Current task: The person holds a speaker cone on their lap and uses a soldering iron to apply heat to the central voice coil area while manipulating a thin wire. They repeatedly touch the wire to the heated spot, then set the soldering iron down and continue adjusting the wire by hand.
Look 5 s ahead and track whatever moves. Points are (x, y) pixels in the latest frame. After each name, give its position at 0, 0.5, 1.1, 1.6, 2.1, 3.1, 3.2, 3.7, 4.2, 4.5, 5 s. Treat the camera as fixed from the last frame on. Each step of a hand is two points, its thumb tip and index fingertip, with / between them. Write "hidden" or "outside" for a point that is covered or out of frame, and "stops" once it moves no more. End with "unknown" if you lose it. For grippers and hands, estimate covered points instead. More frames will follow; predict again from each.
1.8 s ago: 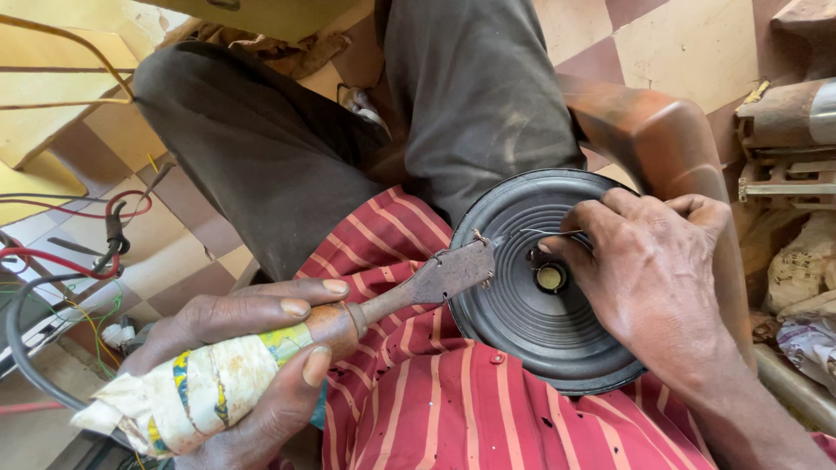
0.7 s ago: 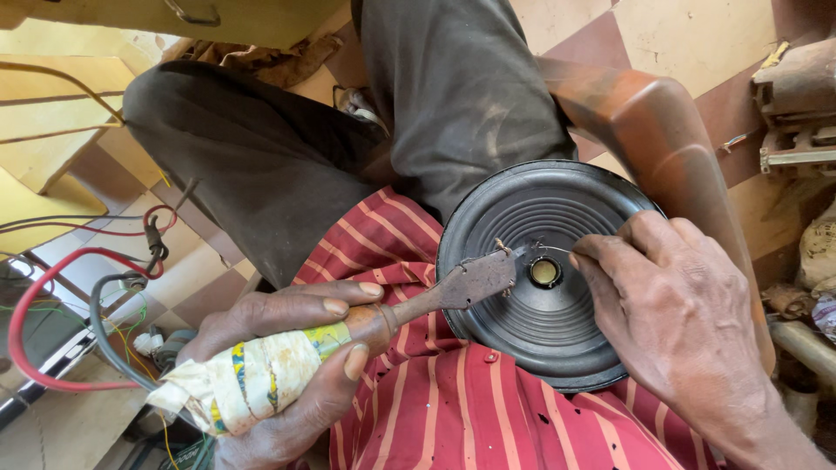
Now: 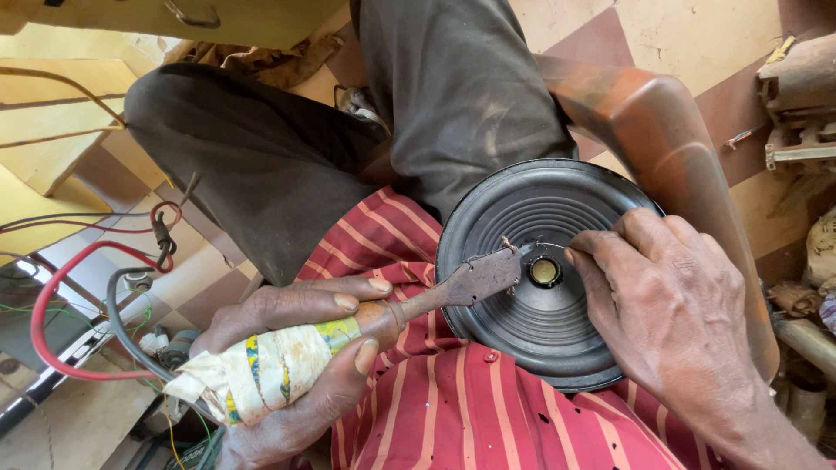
left hand: (364, 342)/(339, 309) (361, 353)/(348, 305) (372, 345)/(353, 303) (372, 342)/(357, 297) (367, 335)/(348, 290) (362, 342)/(348, 295) stops

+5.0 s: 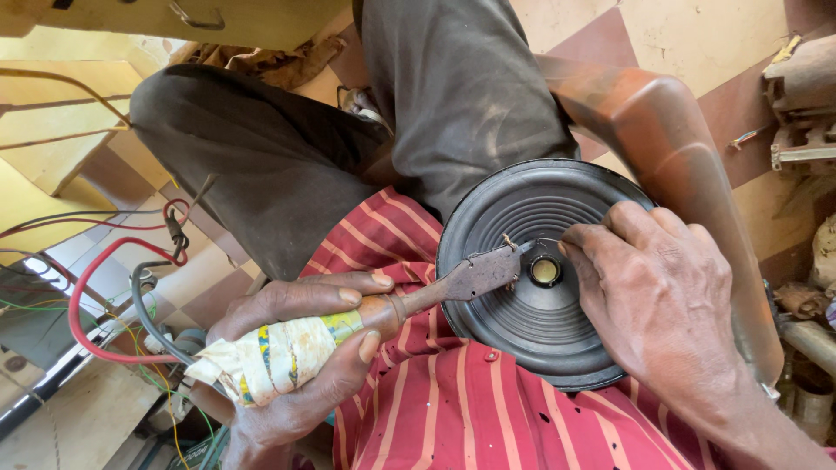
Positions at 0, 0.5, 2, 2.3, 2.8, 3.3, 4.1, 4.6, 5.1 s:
thin solder wire: (553, 240) (553, 242) (545, 243) (576, 216) (740, 149) (709, 127) (713, 125) stops
right hand: (567, 257)/(572, 241) (568, 256)/(572, 240) (572, 263)/(554, 239) (594, 230)/(602, 210) (738, 147)/(736, 131) (714, 139)/(697, 139) stops

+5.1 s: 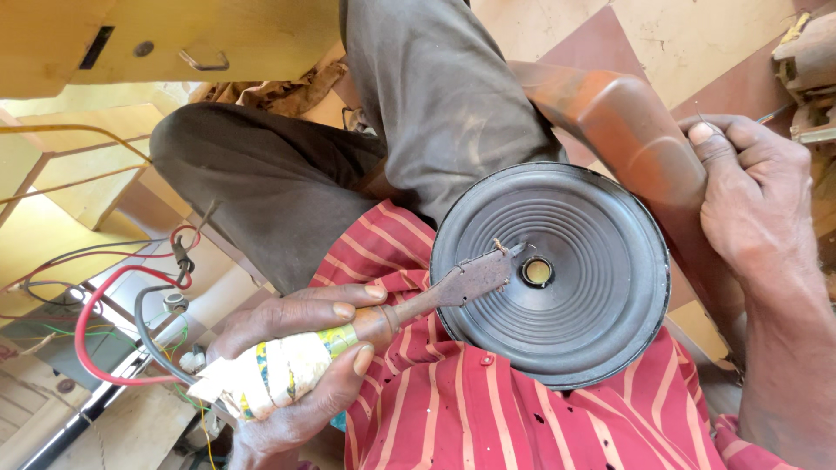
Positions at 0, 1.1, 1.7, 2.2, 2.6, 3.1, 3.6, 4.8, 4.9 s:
soldering iron with taped handle: (358, 330) (359, 330) (357, 331) (358, 330) (358, 329) (359, 330) (359, 330) (338, 342) (337, 342)
left hand: (358, 353)/(345, 311) (357, 358)/(344, 312) (360, 354)/(344, 310) (354, 352)/(343, 308) (354, 356)/(344, 309) (359, 349)/(343, 308) (358, 352)/(342, 312) (341, 359)/(324, 323) (342, 359)/(325, 321)

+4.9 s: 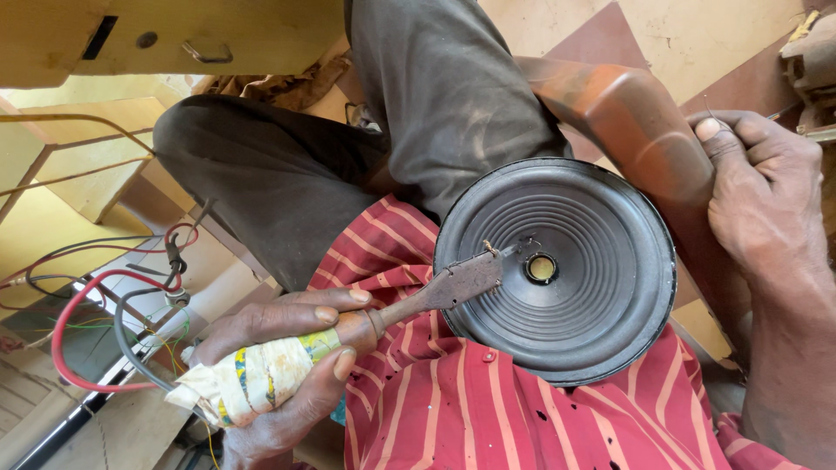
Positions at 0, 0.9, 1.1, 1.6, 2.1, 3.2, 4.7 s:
soldering iron with taped handle: (340, 336) (344, 335) (345, 335) (344, 336) (341, 336) (344, 337) (356, 329)
left hand: (344, 352)/(327, 315) (351, 348)/(331, 314) (350, 353)/(331, 314) (350, 349)/(331, 311) (348, 350)/(326, 315) (350, 354)/(329, 314) (362, 340)/(334, 302)

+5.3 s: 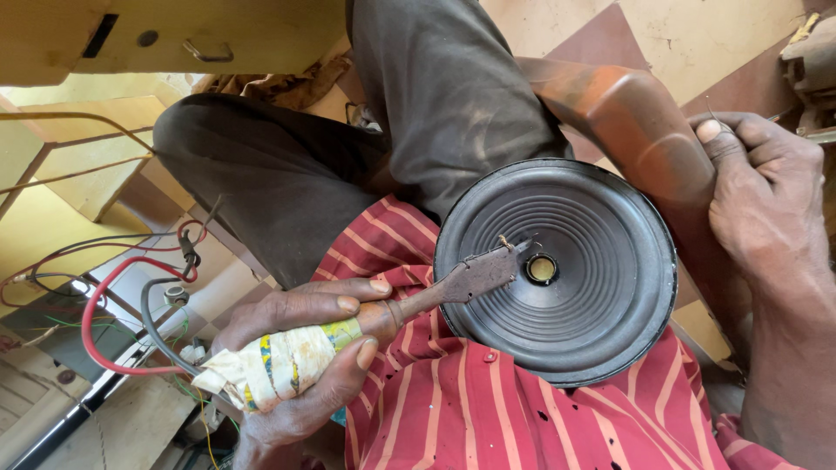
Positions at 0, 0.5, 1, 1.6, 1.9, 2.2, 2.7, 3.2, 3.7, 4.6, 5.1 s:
soldering iron with taped handle: (363, 325) (360, 327) (356, 328) (363, 327) (330, 334) (333, 336) (346, 335) (358, 329) stops
thin solder wire: (711, 111) (709, 110) (709, 111) (670, 166) (651, 193) (567, 253) (557, 242) (554, 242) stops
left hand: (360, 343)/(338, 303) (362, 338)/(339, 302) (358, 342)/(337, 307) (367, 341)/(339, 304) (335, 349)/(313, 311) (337, 352)/(316, 315) (352, 352)/(326, 314) (360, 346)/(341, 308) (364, 337)/(334, 298) (357, 334)/(336, 298) (357, 341)/(338, 312)
right hand: (710, 125)/(694, 126) (710, 124)/(694, 125) (709, 124)/(694, 127) (766, 138)/(783, 120) (712, 204)/(705, 191) (589, 262)/(590, 240) (576, 252)/(581, 233) (574, 251)/(578, 235) (572, 251)/(579, 236) (565, 254)/(572, 239) (566, 254)/(572, 238)

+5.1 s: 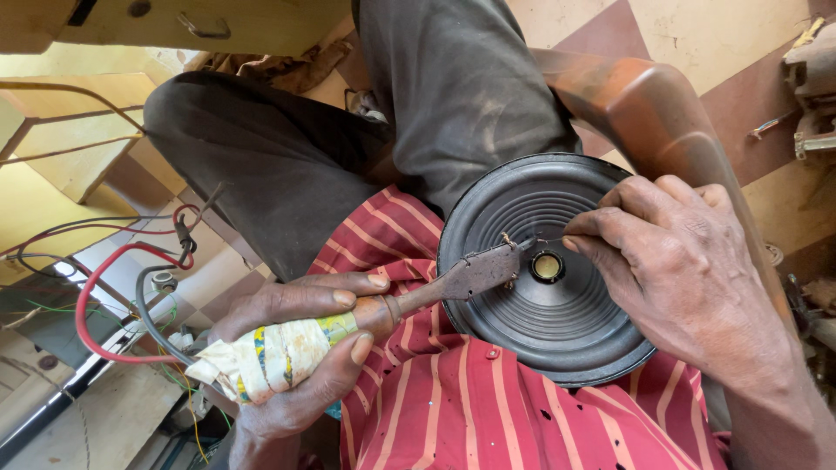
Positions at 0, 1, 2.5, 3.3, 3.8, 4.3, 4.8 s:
thin solder wire: (555, 239) (553, 237) (720, 120) (713, 113) stops
right hand: (572, 251)/(579, 235) (569, 250)/(576, 235) (754, 147)/(750, 151) (741, 139)/(744, 135) stops

